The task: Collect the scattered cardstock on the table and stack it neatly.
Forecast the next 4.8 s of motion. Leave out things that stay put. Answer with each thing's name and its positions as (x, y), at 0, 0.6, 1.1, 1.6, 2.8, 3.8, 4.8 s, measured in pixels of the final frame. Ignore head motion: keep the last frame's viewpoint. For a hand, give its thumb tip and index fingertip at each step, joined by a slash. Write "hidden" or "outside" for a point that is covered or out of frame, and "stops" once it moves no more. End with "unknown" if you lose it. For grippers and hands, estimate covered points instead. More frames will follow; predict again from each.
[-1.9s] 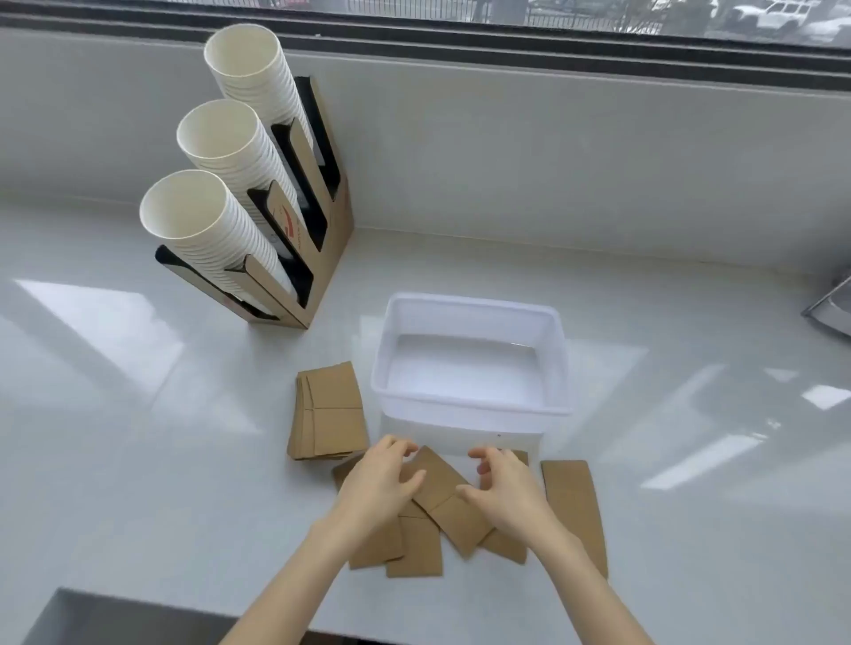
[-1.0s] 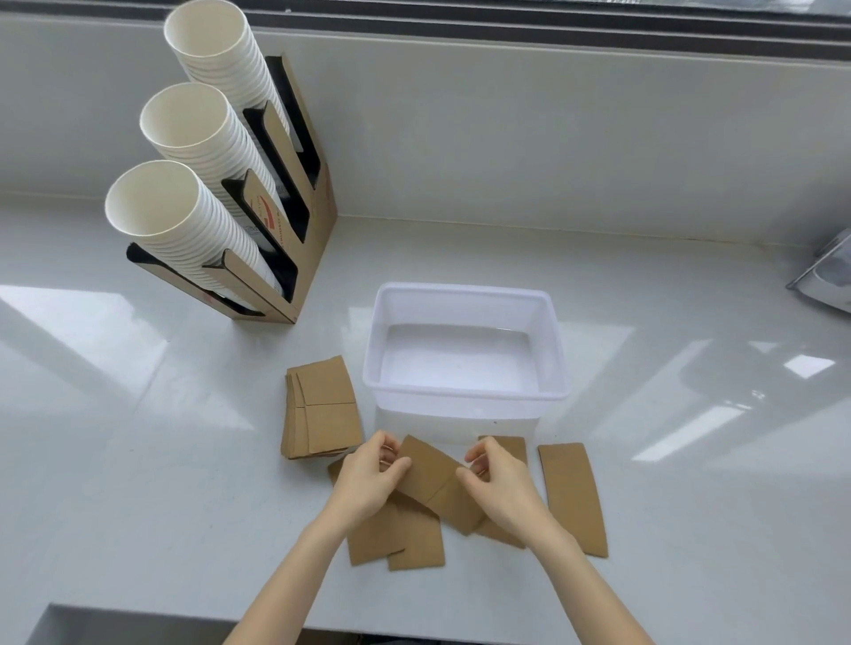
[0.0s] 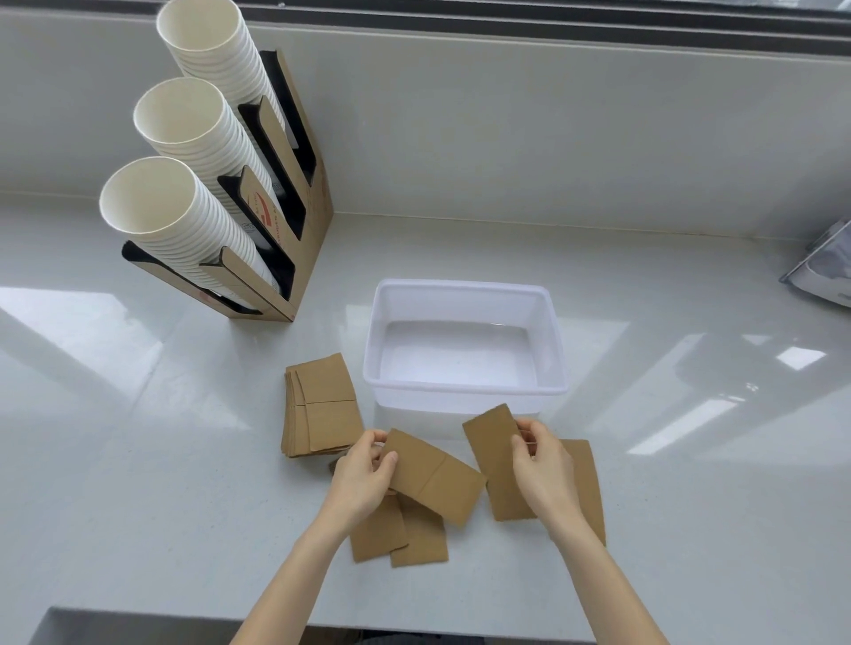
brown cardstock sleeve: (433, 476) (417, 463) hidden hidden hidden hidden hidden
brown cardstock sleeve: (500, 461) (449, 475) (452, 475) (445, 470) hidden hidden hidden
brown cardstock sleeve: (585, 489) (585, 489) (585, 489) (565, 483) (429, 473) (333, 452) (344, 456)
brown cardstock sleeve: (423, 532) (423, 532) (423, 532) (423, 532) (423, 532) (417, 504) (450, 453)
left hand: (394, 446)/(400, 441) (406, 442)/(422, 441) (425, 453)/(429, 443) (408, 448)/(409, 438) (402, 450)/(411, 447) (299, 439)/(305, 424) (310, 439)/(311, 419)
right hand: (516, 430)/(506, 414) (458, 438)/(449, 425) (463, 440)/(457, 432) (533, 485)/(583, 456) (445, 497)/(419, 428) (409, 497)/(424, 451) (476, 436)/(458, 416)

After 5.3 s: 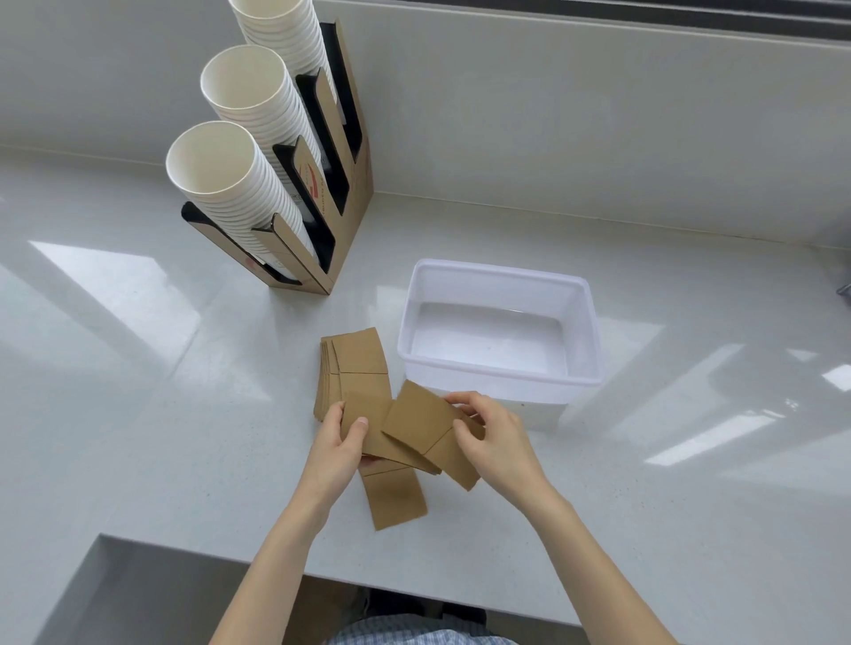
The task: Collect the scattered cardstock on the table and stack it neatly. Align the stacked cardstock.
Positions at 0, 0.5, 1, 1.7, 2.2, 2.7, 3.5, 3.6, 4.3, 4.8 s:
brown cardstock sleeve: (433, 434) (397, 434) (327, 420) (336, 424) (368, 422) hidden hidden hidden hidden hidden
brown cardstock sleeve: (392, 487) (392, 487) (392, 487) (413, 456) (463, 422) (416, 436) (433, 432) (447, 437) (451, 458) (432, 425)
left hand: (360, 411)/(369, 395) (372, 413)/(371, 398) (292, 411)/(291, 397) (301, 415)/(297, 401) (337, 405)/(338, 394) (369, 408)/(388, 403) (405, 420)/(404, 402) (418, 431)/(418, 414) (419, 455)/(422, 434) (396, 406)/(403, 390)
right hand: (459, 415)/(438, 397) (410, 414)/(403, 390) (381, 467)/(423, 414) (426, 484)/(440, 444) (461, 458)/(480, 408) (431, 465)/(428, 401) (469, 435)/(470, 406) (482, 439)/(480, 414) (488, 461)/(479, 432) (462, 434)/(463, 412)

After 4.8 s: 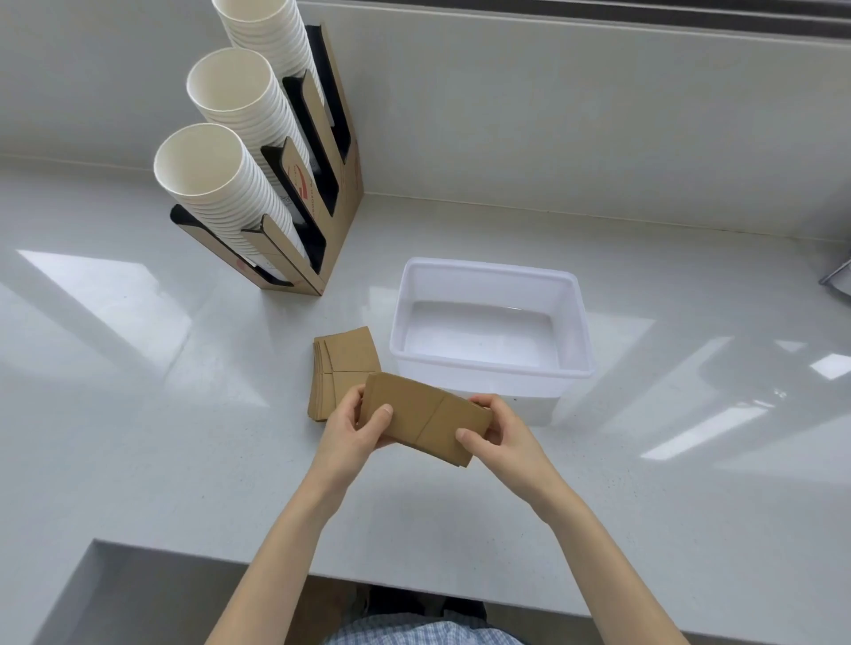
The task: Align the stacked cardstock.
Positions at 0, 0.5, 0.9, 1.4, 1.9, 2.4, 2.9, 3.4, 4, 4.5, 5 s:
brown cardstock sleeve: (424, 419) (394, 420) (382, 388) hidden hidden hidden hidden hidden hidden hidden hidden
stack of brown cardstock sleeves: (343, 371) (343, 371) (343, 371) (347, 373) (345, 373) (339, 395) (362, 410) (391, 408) (455, 413) (461, 436) (462, 432)
left hand: (389, 402)/(395, 387) (369, 387)/(372, 362) (311, 363)/(312, 349) (347, 366)/(313, 352) (343, 372)/(310, 359) (339, 392)/(338, 392) (356, 409)/(355, 402) (391, 420)/(378, 390) (417, 434)/(409, 379) (432, 474)/(411, 390) (446, 470)/(421, 398)
right hand: (454, 428)/(455, 406) (412, 401)/(395, 392) (396, 379)/(385, 375) (372, 367)/(374, 361) (353, 372)/(355, 369) (345, 388)/(347, 383) (369, 416)/(394, 386) (398, 432)/(396, 405) (471, 440)/(485, 377) (474, 475)/(518, 391) (477, 469)/(512, 395)

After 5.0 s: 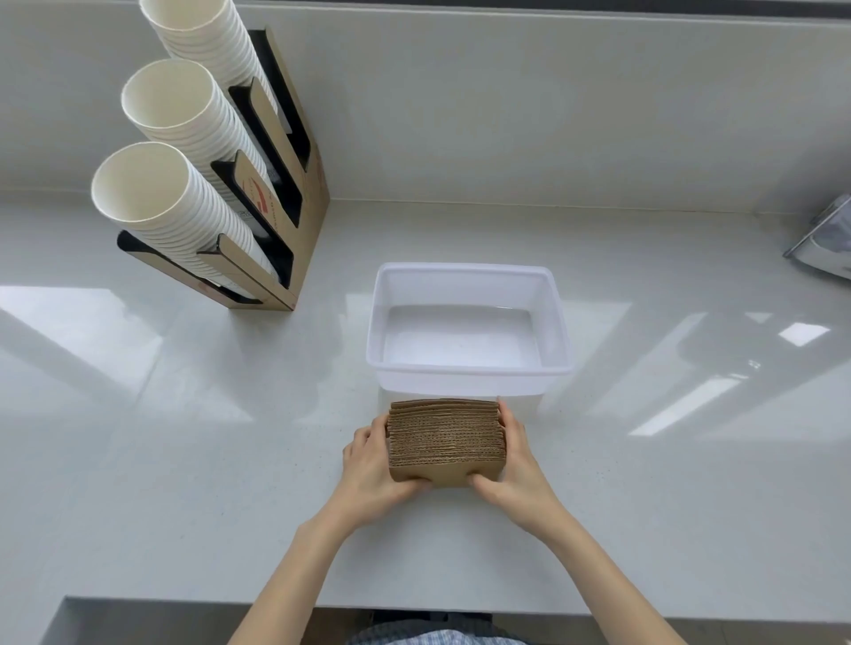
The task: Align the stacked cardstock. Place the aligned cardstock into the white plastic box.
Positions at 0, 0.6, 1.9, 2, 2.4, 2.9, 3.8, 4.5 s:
stack of brown cardstock sleeves: (447, 440) (446, 446) (413, 351) (414, 341) (424, 334) (441, 298) (407, 329) (398, 330)
left hand: (433, 483)/(403, 409) (426, 480)/(412, 416) (390, 357)/(392, 333) (389, 343)/(394, 321) (400, 318)/(403, 295) (394, 270)/(392, 273) (374, 310)/(372, 294) (373, 309)/(370, 295)
right hand: (465, 477)/(495, 397) (469, 475)/(485, 400) (463, 338)/(470, 304) (458, 318)/(460, 282) (419, 325)/(415, 292) (439, 287)/(434, 290) (401, 316)/(415, 322) (392, 315)/(398, 320)

